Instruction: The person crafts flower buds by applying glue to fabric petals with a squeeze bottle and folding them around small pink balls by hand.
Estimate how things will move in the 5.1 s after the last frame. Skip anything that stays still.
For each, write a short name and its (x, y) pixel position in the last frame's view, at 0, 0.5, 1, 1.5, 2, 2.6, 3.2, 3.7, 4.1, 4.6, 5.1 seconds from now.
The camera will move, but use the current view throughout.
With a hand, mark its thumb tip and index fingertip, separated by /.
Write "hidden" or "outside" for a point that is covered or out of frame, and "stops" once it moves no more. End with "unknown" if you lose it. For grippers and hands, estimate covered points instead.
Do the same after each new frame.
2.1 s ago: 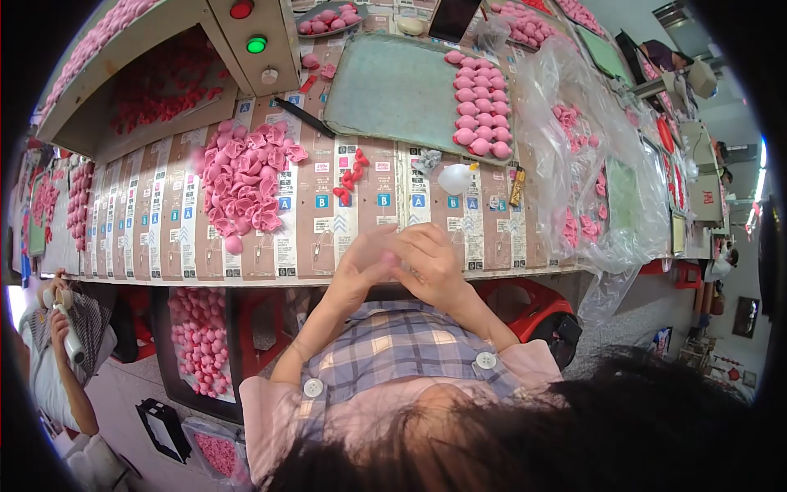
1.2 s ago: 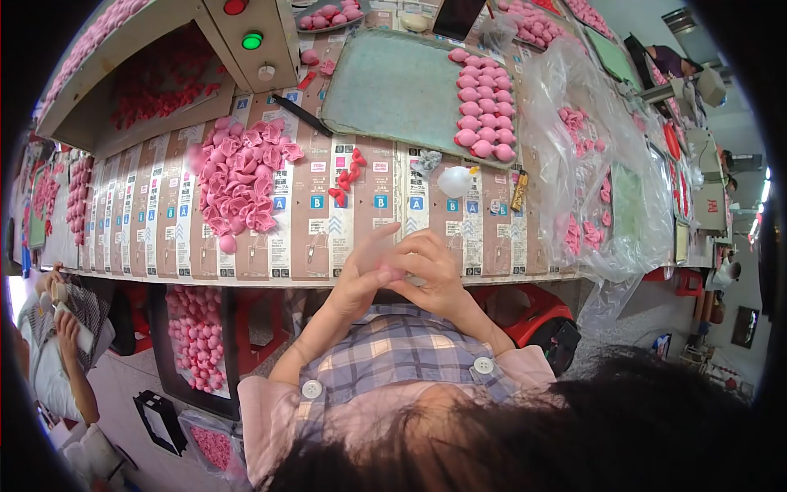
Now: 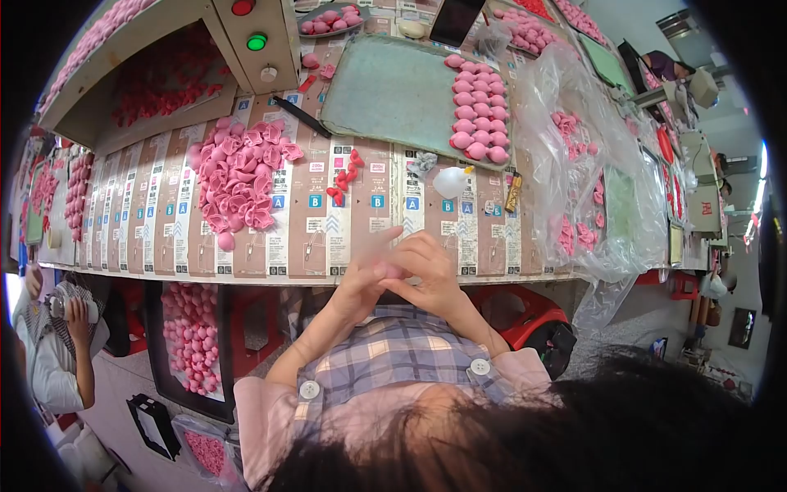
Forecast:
pink fabric flower bud: (391, 271) (390, 269) (423, 228) (446, 66) stops
pink cupped fabric petal: hidden hidden hidden hidden hidden hidden (243, 218) (268, 221) (294, 225) (337, 232) (361, 220)
small red fabric piece: hidden hidden hidden hidden hidden (348, 203) (389, 227) (387, 230) (375, 234) (388, 222) (386, 220)
left hand: (382, 267)/(396, 230) (382, 267)/(396, 230) (381, 251)/(404, 215) (319, 228)/(337, 200) (257, 198)/(246, 190) (269, 217)/(252, 199) (251, 217)/(247, 208) (180, 390)/(194, 403) outside (337, 225)/(344, 220) (365, 227)/(367, 214)
right hand: (387, 280)/(390, 260) (385, 278)/(388, 259) (419, 239)/(425, 220) (446, 68)/(449, 62) (465, 78)/(465, 62) (358, 220)/(352, 214) (394, 227)/(377, 221) (392, 225)/(382, 221) (378, 240)/(374, 219) (389, 232)/(389, 203) (385, 231)/(381, 207)

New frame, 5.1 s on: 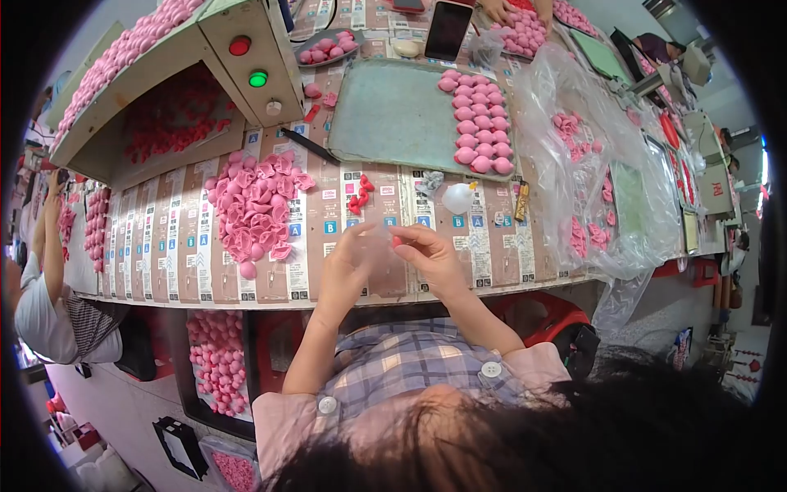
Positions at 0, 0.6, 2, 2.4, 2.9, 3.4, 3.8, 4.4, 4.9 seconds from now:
small red fabric piece: (397, 241) (396, 245) (369, 259) hidden hidden hidden hidden hidden hidden
white squeeze glue bottle with yellow tip: (459, 198) (459, 198) (459, 200) (478, 230) (439, 240) (436, 240) (435, 244) (469, 228) (446, 240)
left hand: (379, 249)/(379, 237) (380, 250)/(379, 236) (384, 264)/(373, 238) (380, 264)/(380, 238) (370, 258)/(383, 239) (376, 263)/(384, 241) (380, 272)/(376, 242) (350, 252)/(375, 236) (361, 256)/(380, 238)
right hand: (398, 251)/(392, 230) (398, 252)/(391, 234) (453, 208)/(466, 185) (464, 252)/(483, 216) (412, 259)/(442, 221) (409, 255)/(439, 223) (409, 258)/(436, 227) (468, 245)/(481, 213) (431, 258)/(455, 219)

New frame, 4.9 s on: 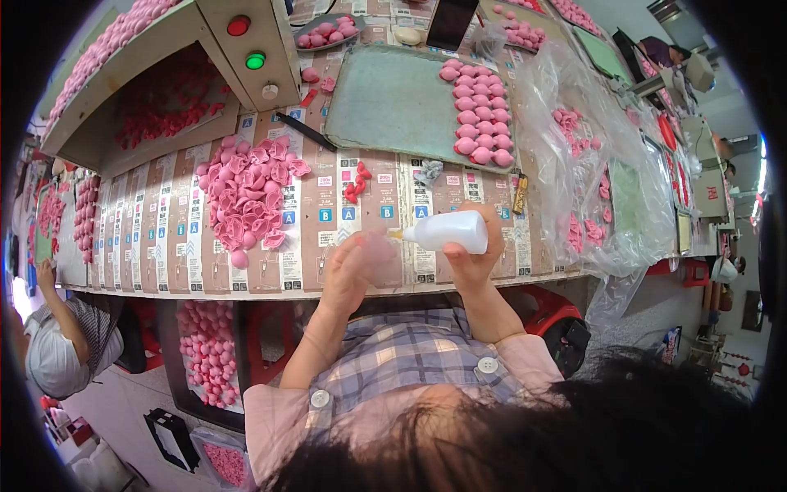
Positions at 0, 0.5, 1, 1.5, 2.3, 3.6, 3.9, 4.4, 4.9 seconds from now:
pink cupped fabric petal: (375, 247) (376, 244) (374, 242) (373, 247) (375, 250) (339, 232) (330, 222) (341, 216) (342, 215)
small red fabric piece: hidden hidden hidden hidden hidden (329, 233) (321, 223) (336, 217) (336, 217)
white squeeze glue bottle with yellow tip: (449, 231) (441, 234) (447, 239) (442, 236) (448, 242) (457, 191) stops
left hand: (359, 246)/(378, 228) (368, 252)/(378, 229) (355, 247)/(373, 225) (351, 240)/(380, 230) (350, 239)/(375, 229) (317, 233)/(338, 213) (316, 219)/(337, 205) (322, 219)/(341, 208) (325, 221)/(340, 204)
right hand: (433, 249)/(458, 210) (421, 249)/(448, 216) (430, 257)/(458, 221) (430, 250)/(452, 217) (440, 254)/(456, 221) (454, 205)/(468, 179) (603, 189)/(606, 183) (611, 172)/(614, 165) (427, 240)/(425, 226)

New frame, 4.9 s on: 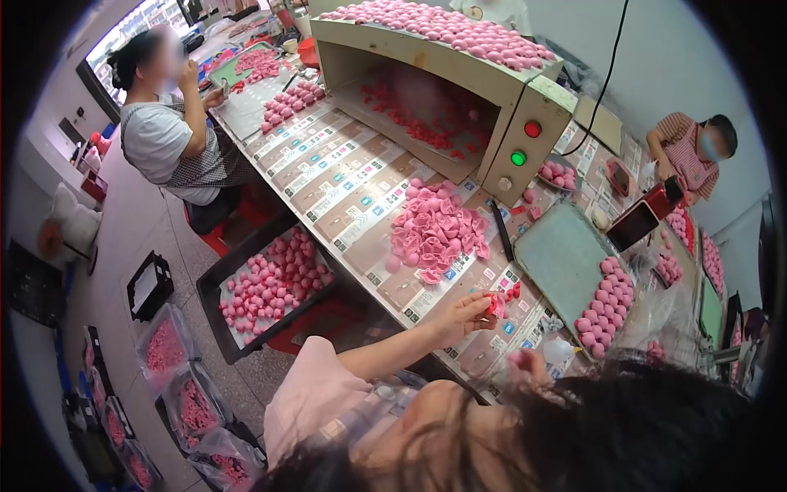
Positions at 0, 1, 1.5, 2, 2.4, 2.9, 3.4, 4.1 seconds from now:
pink cupped fabric petal: (497, 305) (491, 327) (498, 342) (499, 344) (501, 358) (498, 359) stops
pink cupped fabric petal: (521, 360) (517, 342) (510, 341) (504, 343) (503, 358) (500, 359) stops
left hand: (485, 299)/(500, 297) (487, 327)/(499, 318) (494, 340)/(506, 332) (495, 347)/(508, 333) (499, 362)/(515, 332) (496, 354)/(511, 334) (497, 354)/(513, 335) (496, 350)/(511, 342)
right hand: (514, 367)/(521, 357) (510, 353)/(522, 341) (504, 356)/(519, 338) (501, 359)/(517, 341) (493, 368)/(513, 344) (493, 366)/(506, 348) (494, 365)/(506, 349) (487, 368)/(504, 354)

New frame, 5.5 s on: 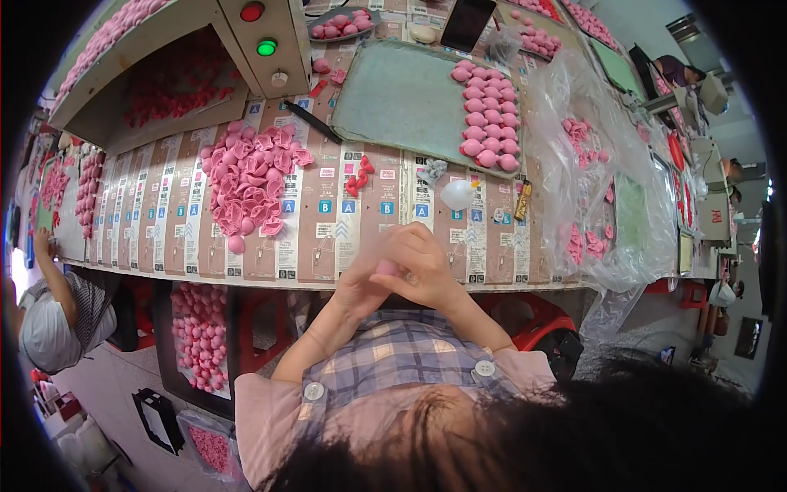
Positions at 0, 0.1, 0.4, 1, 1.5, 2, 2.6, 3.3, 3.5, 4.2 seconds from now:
pink cupped fabric petal: (385, 267) (385, 267) (390, 270) (397, 251) (389, 255) (472, 77) (457, 85) stops
pink cupped fabric petal: (386, 267) (386, 267) (392, 270) (397, 251) (389, 255) (472, 77) (457, 85) stops
pink cupped fabric petal: hidden hidden hidden hidden hidden hidden (270, 228) (318, 233) (339, 237) (360, 235)
left hand: (371, 259)/(399, 227) (372, 260)/(399, 228) (380, 269)/(391, 225) (397, 276)/(382, 232) (394, 270)/(382, 244) (346, 233)/(343, 219) (278, 230)/(268, 223) (321, 230)/(324, 217) (340, 236)/(342, 227) (360, 244)/(359, 231)
right hand: (377, 279)/(383, 252) (377, 281)/(383, 253) (382, 283)/(381, 257) (400, 267)/(400, 240) (401, 263)/(393, 241) (472, 82)/(478, 74) (453, 79)/(458, 64) (367, 220)/(359, 212) (369, 233)/(365, 216) (375, 244)/(373, 232)

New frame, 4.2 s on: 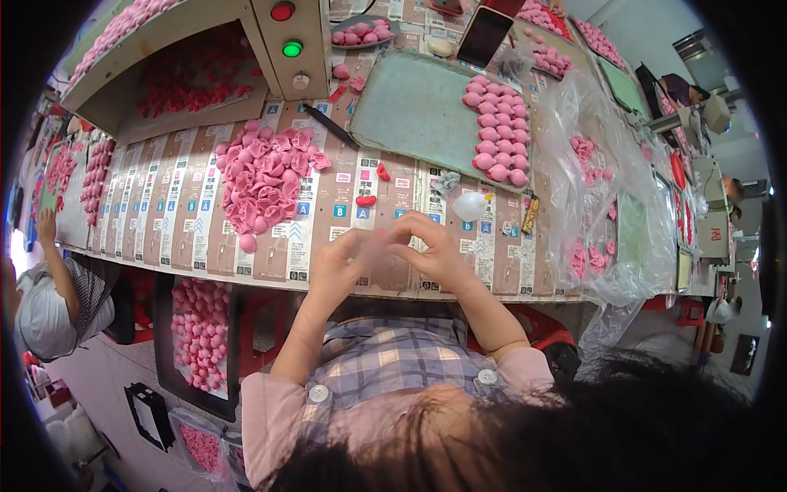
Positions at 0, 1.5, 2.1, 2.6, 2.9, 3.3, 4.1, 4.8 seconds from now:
white squeeze glue bottle with yellow tip: (470, 205) (470, 205) (470, 205) (486, 218) (480, 235) (457, 240) (454, 240) (471, 235)
pink cupped fabric petal: (376, 240) (399, 228) (374, 234) (377, 241) (381, 241) (386, 244) (386, 245) (380, 240)
small red fabric piece: (382, 237) hidden (366, 239) (369, 241) (373, 240) (378, 242) (376, 237) (374, 233)
left hand: (375, 249)/(375, 236) (386, 255)/(391, 219) (358, 233)/(375, 209) (361, 238)/(381, 227) (367, 241)/(384, 230) (374, 242)/(389, 232) (387, 252)/(387, 234) (357, 233)/(384, 228)
right hand: (392, 249)/(391, 238) (402, 234)/(398, 225) (486, 217)/(497, 210) (472, 230)/(482, 204) (464, 252)/(490, 222) (430, 253)/(465, 222) (432, 247)/(460, 227) (460, 249)/(481, 223)

